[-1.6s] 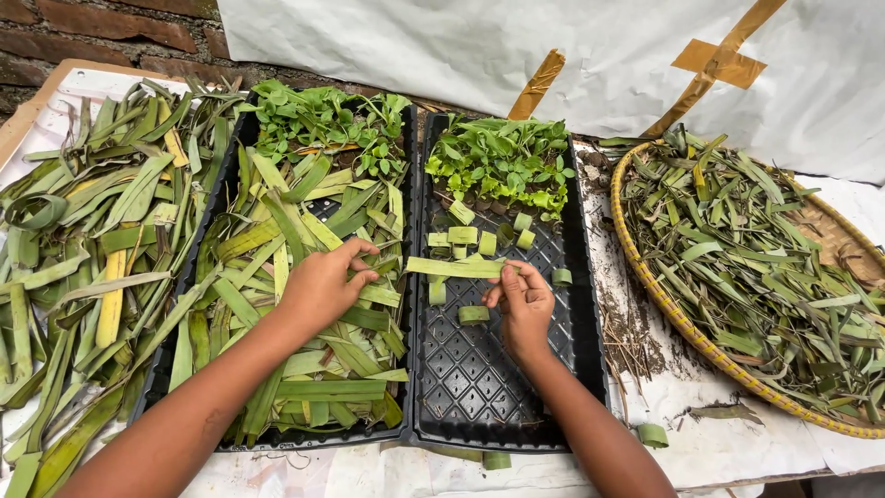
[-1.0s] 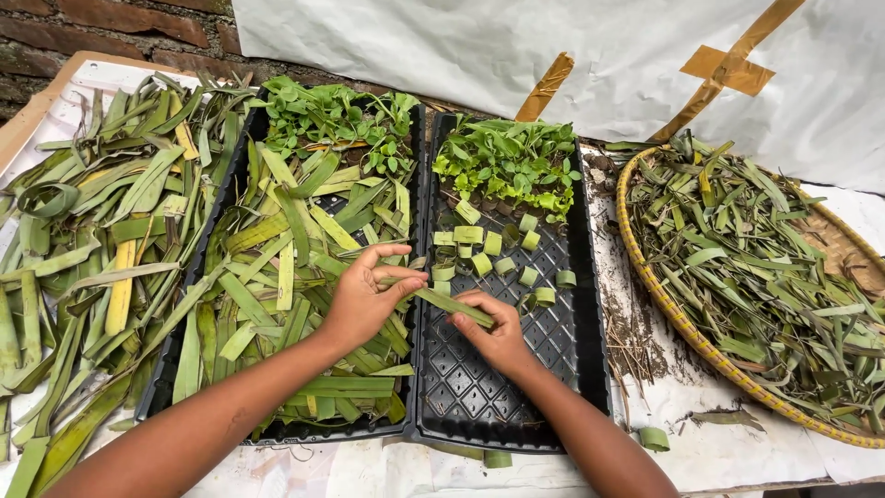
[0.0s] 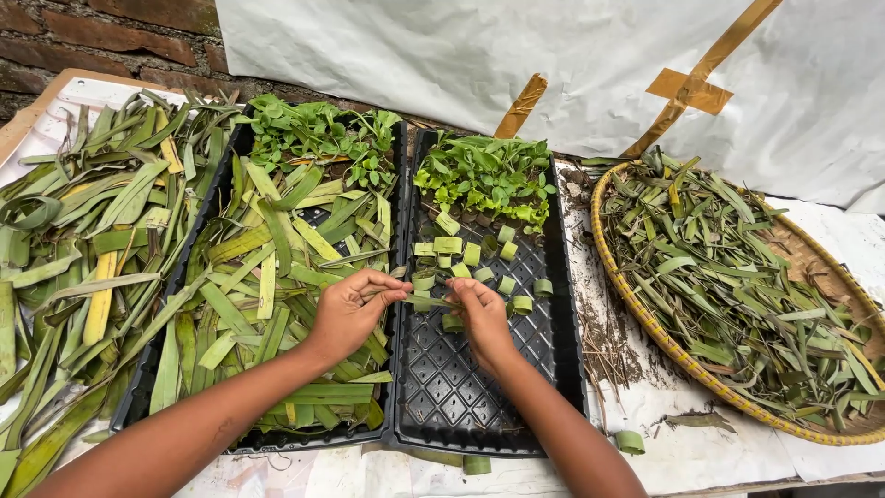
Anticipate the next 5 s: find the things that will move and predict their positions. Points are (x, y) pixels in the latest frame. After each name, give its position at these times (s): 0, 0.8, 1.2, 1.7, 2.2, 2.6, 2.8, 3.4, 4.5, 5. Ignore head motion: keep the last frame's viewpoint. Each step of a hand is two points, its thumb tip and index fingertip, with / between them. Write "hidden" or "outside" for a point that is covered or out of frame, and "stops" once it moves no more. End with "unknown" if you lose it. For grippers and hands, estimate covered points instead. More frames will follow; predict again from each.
green leaf strip (rolled into a ring): (431, 300) (420, 295) (425, 328) (408, 321) (417, 334) (412, 324) (413, 324) (421, 327) hidden (427, 333)
left hand: (403, 292)/(402, 282) (392, 289)/(397, 262) (418, 345)/(436, 307) (405, 319)/(417, 284) (409, 352)/(435, 322) (406, 335)/(422, 291) (411, 340)/(425, 296) (412, 344)/(432, 308) (414, 370)/(437, 342) (425, 355)/(426, 308)
right hand: (457, 283)/(448, 284) (442, 292)/(434, 276) (432, 302)/(423, 289) (417, 334)/(417, 370) (427, 344)/(433, 371) (422, 335)/(417, 304) (416, 336)/(412, 324) (426, 333)/(423, 338) (424, 352)/(419, 352) (427, 338)/(433, 342)

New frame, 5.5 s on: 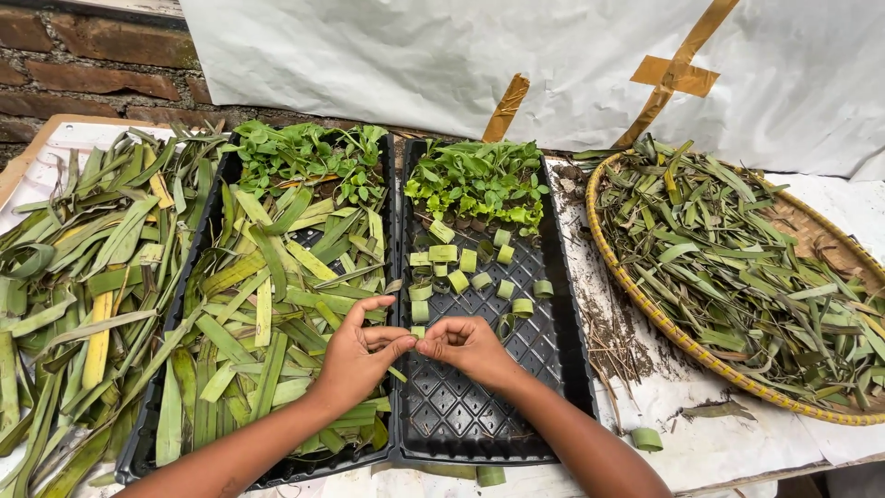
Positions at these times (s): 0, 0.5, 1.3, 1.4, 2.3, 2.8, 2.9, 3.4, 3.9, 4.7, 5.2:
green leaf strip (rolled into a ring): (418, 333) (410, 336) (419, 344) (421, 345) (437, 369) (436, 370) (438, 371) (434, 366) (438, 364) (460, 274) (476, 273)
thin brown twig: hidden hidden hidden hidden hidden hidden hidden hidden (589, 301) (485, 272) (487, 275)
left hand: (412, 343)/(395, 302) (407, 340)/(389, 303) (411, 352)/(402, 319) (413, 354)/(404, 321) (427, 388)/(431, 371) (427, 389)/(431, 372) (427, 392)/(433, 374) (423, 377)/(426, 368) (428, 373)/(431, 363) (457, 270)/(442, 261) (473, 269)/(455, 269)
right hand: (419, 348)/(420, 347) (556, 269)/(551, 261) (627, 331)/(637, 337) (633, 325)/(634, 329) (549, 310)/(540, 314) (602, 320)/(610, 302) (606, 340)/(608, 322) (620, 331)/(625, 335) (591, 308)/(593, 287) (500, 271)/(496, 254) (475, 290)/(484, 273)

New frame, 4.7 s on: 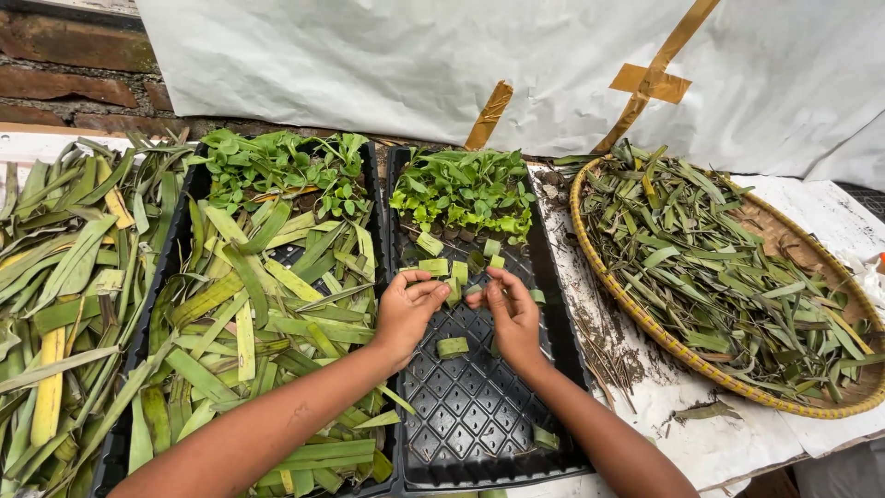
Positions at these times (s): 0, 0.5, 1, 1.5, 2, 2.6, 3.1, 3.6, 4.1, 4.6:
green leaf strip (rolled into a ring): (451, 290) (468, 289) (471, 297) (477, 301) (476, 299) (477, 314) (473, 317) (475, 321) (479, 323) (471, 319)
left hand: (448, 287)/(431, 276) (465, 285)/(446, 285) (471, 297)/(464, 279) (476, 304)/(471, 285) (479, 310)/(473, 286) (478, 316)/(472, 279) (462, 319)/(467, 278) (466, 317)/(475, 281) (470, 322)/(467, 280) (465, 321)/(456, 260)
right hand: (492, 287)/(487, 269) (467, 306)/(476, 289) (476, 310)/(478, 292) (485, 304)/(481, 292) (485, 299)/(481, 307) (482, 307)/(478, 317) (478, 312)/(475, 314) (475, 313)/(477, 322) (486, 309)/(483, 305) (486, 302)/(481, 331)

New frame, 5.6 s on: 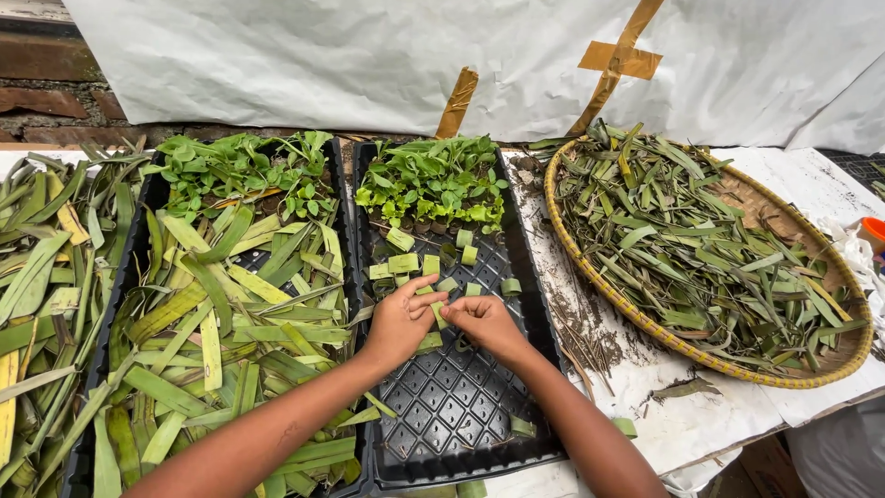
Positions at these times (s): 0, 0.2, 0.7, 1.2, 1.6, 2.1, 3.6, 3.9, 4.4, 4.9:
left hand: (431, 315)/(440, 273) (433, 318)/(446, 283) (431, 317)/(431, 298) (434, 312)/(430, 289) (438, 307)/(425, 278) (436, 306)/(427, 279) (437, 301)/(428, 279) (437, 303)/(431, 281) (435, 304)/(421, 263) (434, 308)/(423, 269)
right hand: (443, 309)/(445, 321) (444, 307)/(447, 319) (438, 312)/(443, 324) (448, 308)/(447, 319) (450, 301)/(449, 309) (449, 299)/(443, 316) (455, 304)/(452, 297) (454, 303)/(451, 296) (445, 314)/(443, 311) (443, 306)/(444, 302)

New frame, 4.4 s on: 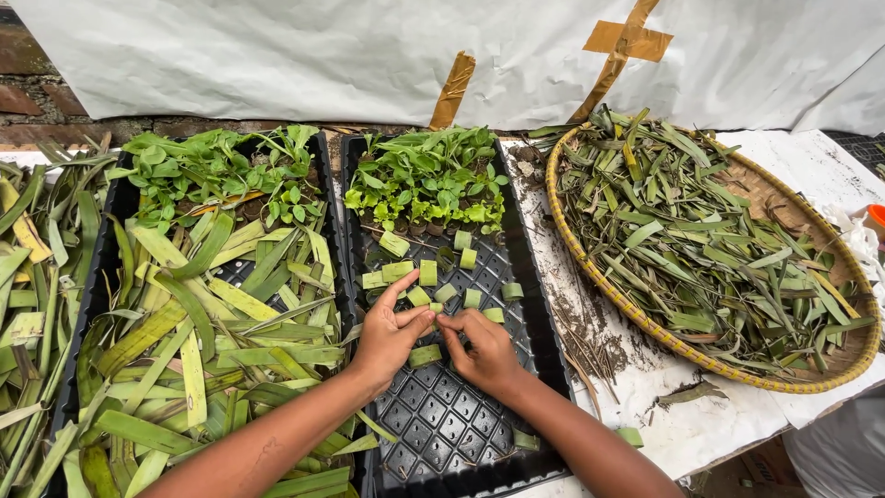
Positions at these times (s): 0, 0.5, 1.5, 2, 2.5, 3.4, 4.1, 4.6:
green leaf strip (rolled into a ring): (436, 311) (431, 313) (425, 297) (429, 299) (434, 302) (432, 304) (431, 323) (434, 310)
left hand: (430, 315)/(415, 270) (429, 320)/(416, 277) (425, 304)/(398, 281) (425, 306)/(402, 280) (431, 308)/(402, 280) (428, 313)/(413, 298) (425, 326)/(414, 322) (426, 313)/(407, 306)
right hand: (441, 325)/(439, 323) (439, 316)/(439, 311) (446, 305)/(446, 297) (438, 313)/(443, 304) (447, 309)/(442, 308) (440, 318)/(437, 313) (436, 327)/(439, 328) (444, 315)/(443, 311)

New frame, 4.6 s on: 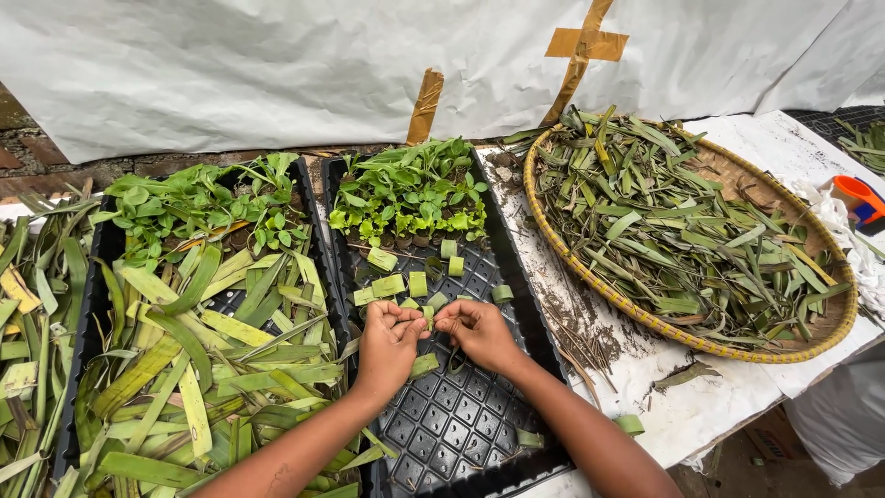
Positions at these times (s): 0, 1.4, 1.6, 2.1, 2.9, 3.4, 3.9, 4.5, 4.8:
left hand: (418, 320)/(400, 315) (424, 330)/(403, 322) (428, 331)/(405, 316) (428, 330)/(414, 318) (430, 317)/(406, 309) (432, 329)/(422, 309) (306, 302)/(301, 288) (279, 427)/(284, 348) (249, 380)/(236, 304)
right hand: (436, 321)/(435, 317) (435, 322)/(435, 322) (437, 319)/(437, 320) (437, 333)/(438, 330) (460, 301)/(447, 307) (442, 323)/(443, 320) (452, 317)/(452, 315) (447, 324)/(448, 320) (447, 323)/(449, 319)

